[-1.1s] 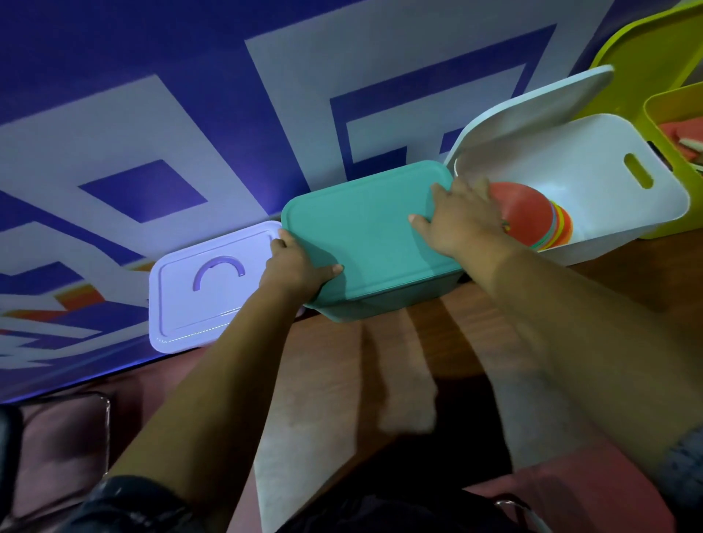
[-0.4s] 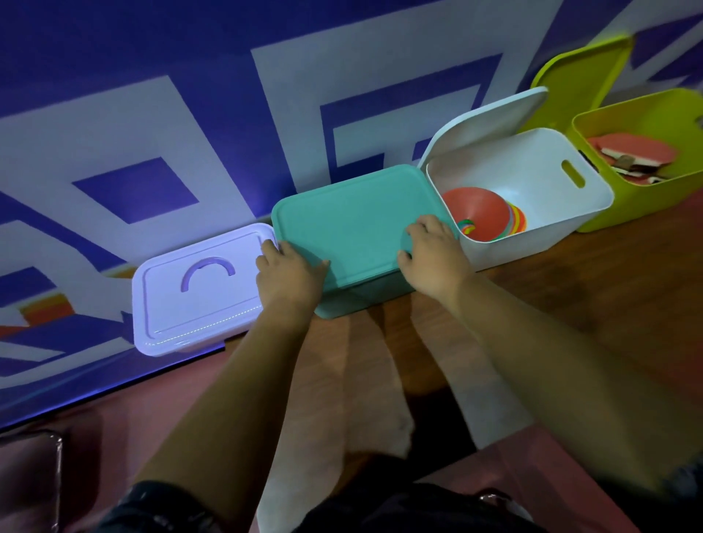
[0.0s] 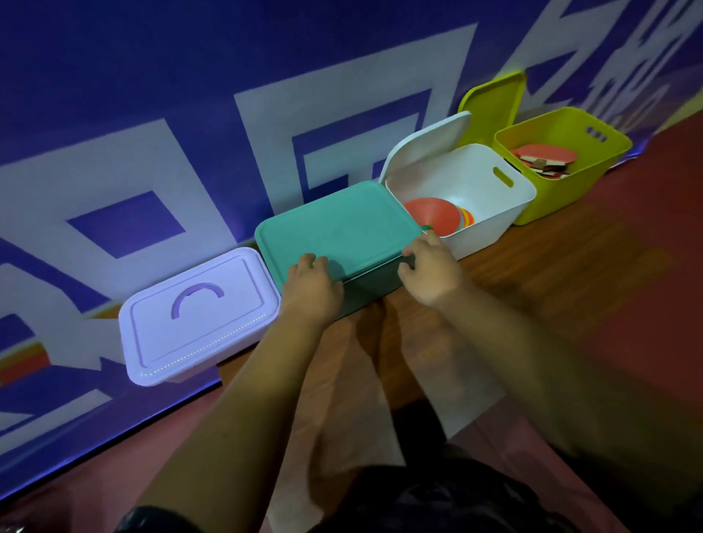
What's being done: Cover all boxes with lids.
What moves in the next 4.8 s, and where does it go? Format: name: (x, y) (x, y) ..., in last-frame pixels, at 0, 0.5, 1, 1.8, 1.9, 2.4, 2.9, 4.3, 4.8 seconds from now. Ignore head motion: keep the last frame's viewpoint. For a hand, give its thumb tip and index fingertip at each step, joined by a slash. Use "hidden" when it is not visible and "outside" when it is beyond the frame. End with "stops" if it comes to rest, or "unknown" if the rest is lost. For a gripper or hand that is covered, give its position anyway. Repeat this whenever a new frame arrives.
white plastic box lid: (425, 147) (425, 147) (425, 147) (427, 147) (428, 146) (438, 135) (477, 145) (478, 178) (476, 178)
left hand: (335, 281)/(322, 264) (345, 289)/(343, 269) (426, 252)/(412, 230) (426, 211)/(405, 196) (419, 208)/(397, 194) (397, 193)/(377, 183) (438, 186)/(413, 158) (477, 226)/(475, 205) (475, 226)/(473, 211)
right hand: (404, 263)/(406, 254) (433, 250)/(429, 245) (458, 212)/(451, 221) (435, 117)/(426, 119) (433, 120)/(422, 130) (449, 84)/(449, 107) (545, 122)/(540, 117) (528, 190)/(519, 181) (515, 186)/(513, 176)

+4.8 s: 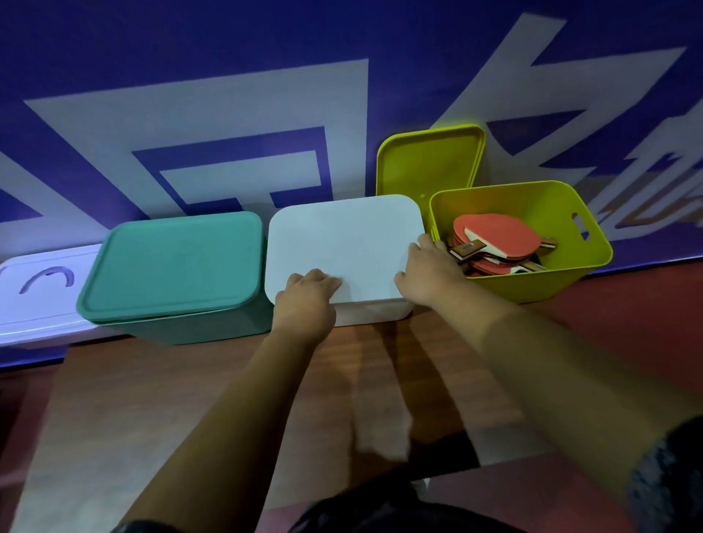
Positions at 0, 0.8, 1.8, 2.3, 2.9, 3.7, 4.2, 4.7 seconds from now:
white plastic box lid: (345, 248) (342, 246) (382, 244) stops
yellow plastic box lid: (428, 168) (428, 168) (428, 168) (442, 164) (457, 145) (520, 220) (516, 228) (508, 231)
left hand: (318, 305)/(336, 284) (327, 279)/(335, 282) (396, 202)/(384, 188) (416, 153)/(412, 126) (395, 113)/(370, 137) (451, 208)/(445, 233) (447, 238)/(437, 222) (472, 256)/(430, 218)
right hand: (400, 271)/(414, 255) (401, 253)/(409, 244) (453, 167)/(462, 153) (472, 160)/(475, 160) (514, 105)/(506, 98) (599, 231)/(605, 225) (597, 252)/(600, 247) (585, 242)/(594, 238)

